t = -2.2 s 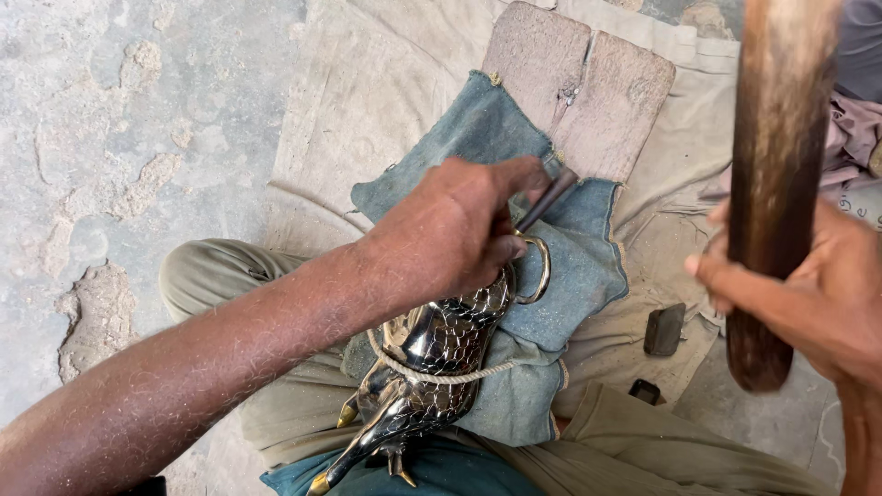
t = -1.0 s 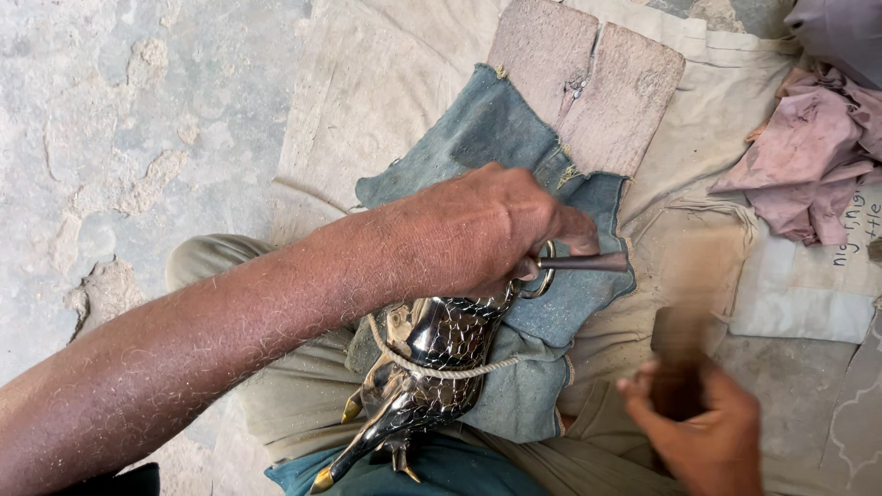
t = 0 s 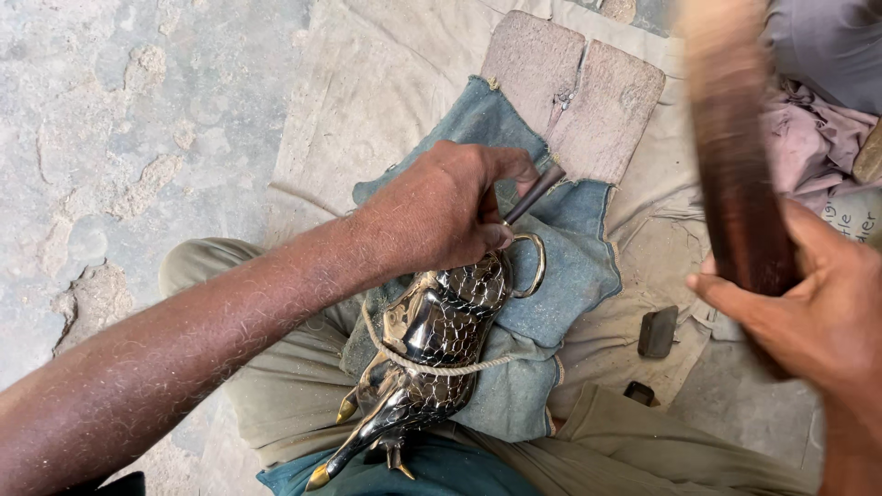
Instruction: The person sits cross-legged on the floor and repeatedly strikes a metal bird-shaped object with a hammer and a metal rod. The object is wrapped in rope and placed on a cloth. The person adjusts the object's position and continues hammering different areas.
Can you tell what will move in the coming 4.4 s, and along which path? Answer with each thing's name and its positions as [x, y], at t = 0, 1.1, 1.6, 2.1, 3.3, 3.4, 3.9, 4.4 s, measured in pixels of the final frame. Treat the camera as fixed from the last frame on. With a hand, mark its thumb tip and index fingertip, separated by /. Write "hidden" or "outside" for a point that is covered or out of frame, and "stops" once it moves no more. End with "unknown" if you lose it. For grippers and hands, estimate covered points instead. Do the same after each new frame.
black and gold metal bull figurine: [441, 335] [441, 335] [441, 335] [443, 332] [491, 337] [509, 335] [498, 346] [474, 356]
dark metal chisel rod: [533, 196] [500, 187] [395, 308] [413, 323] [438, 322] [453, 319] [443, 331] [437, 341]
wooden mallet stick: [737, 179] [742, 157] [555, 425] [533, 412] stops
left hand: [505, 234]/[530, 183] [497, 235]/[475, 210] [391, 339]/[399, 314] [405, 356]/[399, 332] [439, 351]/[457, 355] [455, 348]/[470, 350] [448, 357]/[459, 353] [433, 368]/[453, 376]
right hand: [701, 290]/[714, 216] [774, 224]/[768, 171] [553, 474]/[570, 427] [477, 427]/[490, 380] [520, 422]/[563, 382] [526, 427]/[570, 391] [508, 421]/[567, 362] [495, 443]/[549, 380]

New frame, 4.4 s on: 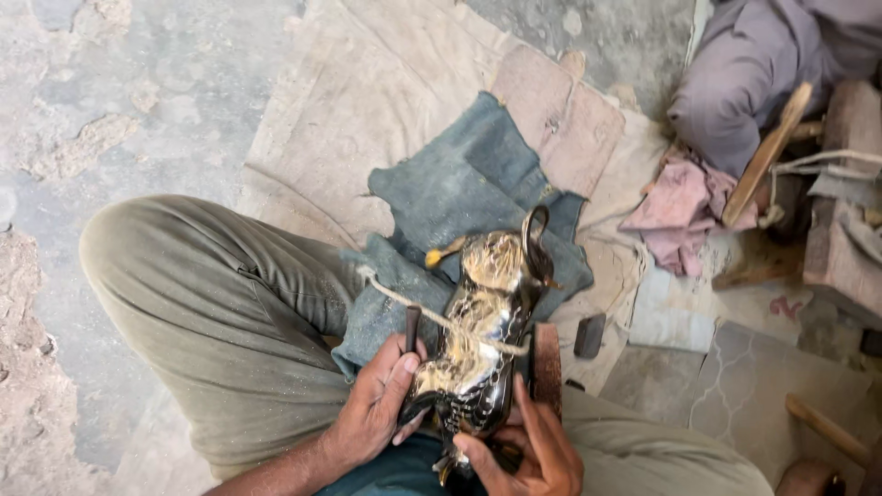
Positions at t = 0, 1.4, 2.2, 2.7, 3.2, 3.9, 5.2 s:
black and gold metal bull figurine: [482, 333] [470, 375] stops
dark metal chisel rod: [412, 335] [481, 285] [609, 330] [605, 353] [578, 301] [502, 275] [590, 289]
wooden mallet stick: [547, 369] [549, 400] [811, 424] [796, 425] [835, 305] outside [866, 263]
left hand: [408, 360]/[426, 369] [487, 329]/[500, 271] [560, 315]/[622, 311] [560, 346]/[626, 342] [546, 329]/[587, 281] [522, 306]/[500, 277] [556, 327]/[583, 279]
right hand: [462, 433]/[513, 372] [521, 423]/[552, 383] [697, 439]/[737, 429] [797, 418]/[748, 416] [750, 372]/[788, 350] [814, 279]/[835, 247] [789, 369]/[828, 346]

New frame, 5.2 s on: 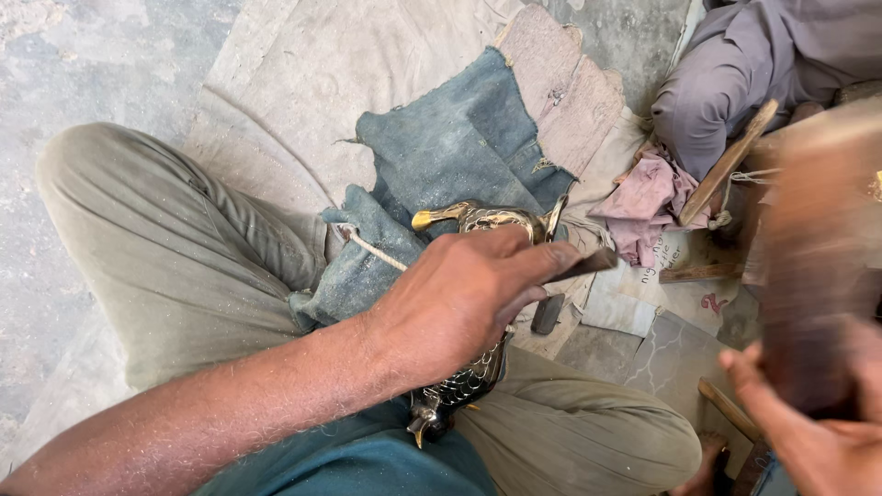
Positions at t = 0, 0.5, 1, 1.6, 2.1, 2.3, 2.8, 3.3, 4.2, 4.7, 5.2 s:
dark metal chisel rod: [576, 267] [594, 303] [590, 326] [573, 292] [571, 289] [567, 294] [531, 258] [519, 251] [556, 265] [597, 271] [597, 291]
wooden mallet stick: [820, 269] [749, 366] [671, 372] [738, 359] [698, 357] [755, 373] [711, 292] [687, 266] [705, 290] [806, 314] [757, 346]
left hand: [537, 302]/[571, 257] [521, 296]/[589, 280] [541, 301]/[582, 295] [538, 301]/[583, 273] [535, 297]/[586, 266] [528, 297]/[582, 271] [531, 285]/[543, 240] [518, 280]/[515, 227] [536, 290]/[553, 247] [520, 291]/[593, 251] [527, 291]/[596, 265]
right hand: [728, 358]/[764, 340] [652, 392]/[681, 385] [643, 395]/[667, 381] [657, 403]/[691, 363] [698, 402]/[740, 344] [720, 388]/[768, 335] [744, 337]/[743, 287] [754, 304]/[758, 238] [734, 350]/[768, 285] [694, 363]/[733, 331] [669, 395]/[704, 367]

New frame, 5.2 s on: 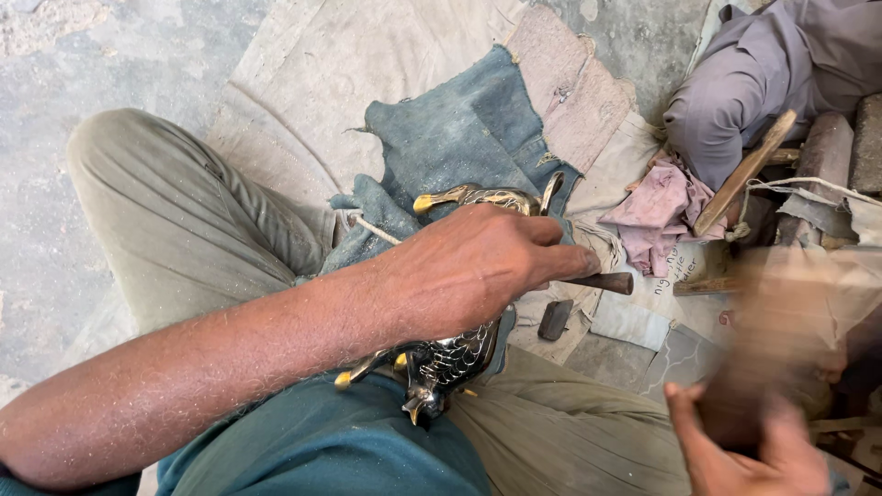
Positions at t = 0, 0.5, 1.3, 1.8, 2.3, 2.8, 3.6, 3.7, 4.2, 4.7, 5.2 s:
dark metal chisel rod: [597, 280] [617, 325] [608, 349] [616, 332] [621, 317] [612, 319] [624, 299] [618, 303] [597, 329] [558, 243] [511, 229]
wooden mallet stick: [769, 351] [724, 394] [640, 409] [671, 410] [749, 479] [671, 402] [796, 421] [723, 400] [649, 409] [666, 390] [812, 241]
left hand: [527, 280]/[596, 254] [597, 305]/[593, 291] [608, 312]/[621, 311] [601, 300]/[644, 307] [588, 278]/[643, 290] [583, 284]/[626, 292] [561, 274]/[634, 279] [569, 274]/[629, 276] [563, 294]/[620, 308] [543, 272]/[582, 227] [508, 268]/[512, 214]
right hand: [676, 401]/[713, 373] [610, 427]/[670, 388] [563, 413]/[585, 419] [623, 430]/[643, 431] [624, 434]/[630, 448] [614, 427]/[643, 430] [660, 434]/[659, 424] [652, 421]/[638, 430] [612, 413]/[631, 418] [585, 397]/[615, 375] [699, 331]/[736, 308]

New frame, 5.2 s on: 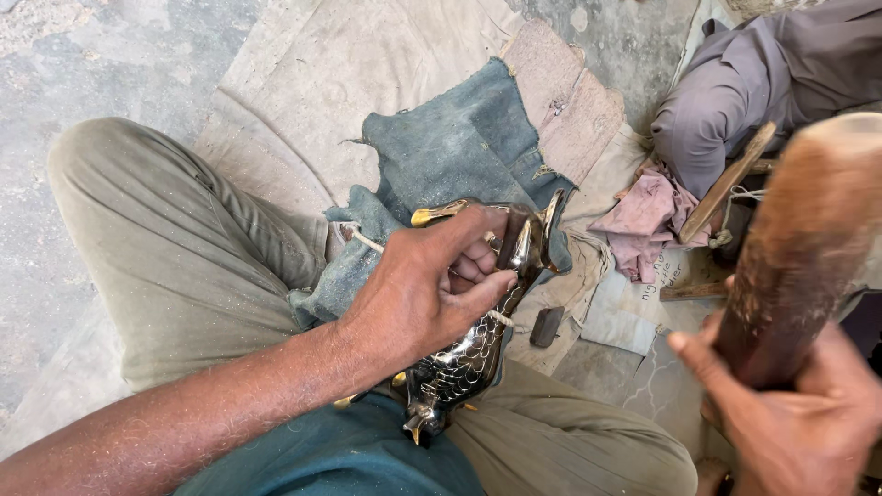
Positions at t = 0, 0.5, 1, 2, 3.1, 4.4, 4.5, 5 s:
dark metal chisel rod: [510, 242] [512, 259] [484, 257] [534, 251] [558, 280] [554, 350] [576, 338] [574, 340]
wooden mallet stick: [799, 255] [684, 197] [644, 226] [683, 256] [736, 275] [576, 406] [626, 426] [611, 413]
left hand: [507, 281]/[511, 227] [509, 296]/[505, 253] [508, 289]/[472, 268] [523, 292]/[522, 236] [520, 308]/[562, 262] [514, 321]/[566, 332] [548, 318]/[606, 343] [565, 304]/[604, 327]
right hand: [692, 342]/[727, 319] [733, 286]/[743, 216] [724, 267]/[727, 186] [740, 305]/[768, 246] [659, 351]/[687, 320] [546, 418]/[563, 418] [544, 425]/[563, 424] [512, 439]/[557, 417]

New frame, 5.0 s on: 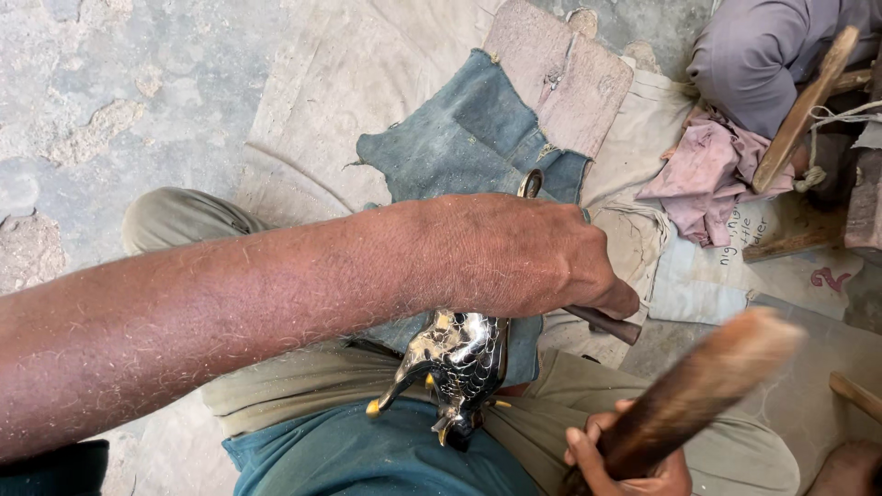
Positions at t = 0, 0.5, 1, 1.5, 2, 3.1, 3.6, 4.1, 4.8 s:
dark metal chisel rod: [605, 322] [600, 342] [613, 322] [617, 277] [614, 291] [607, 321] [617, 323] [601, 352] [613, 277]
wooden mallet stick: [689, 397] [727, 477] [760, 473] [781, 470] [716, 355] [652, 393] [788, 435] [652, 409] [784, 336]
left hand: [587, 285]/[639, 303] [591, 318]/[625, 334] [570, 283]/[634, 290] [533, 278]/[621, 246] [545, 272]/[616, 258] [570, 275]/[637, 295] [580, 279]/[648, 289] [591, 322]/[606, 334] [534, 289]/[612, 255]
right hand: [580, 433]/[627, 406] [597, 425]/[618, 437] [678, 405]/[679, 406] [684, 423]/[696, 431] [689, 426]/[717, 397] [601, 432]/[637, 419] [633, 432]/[668, 425] [590, 398]/[620, 399] [664, 380]/[710, 344]

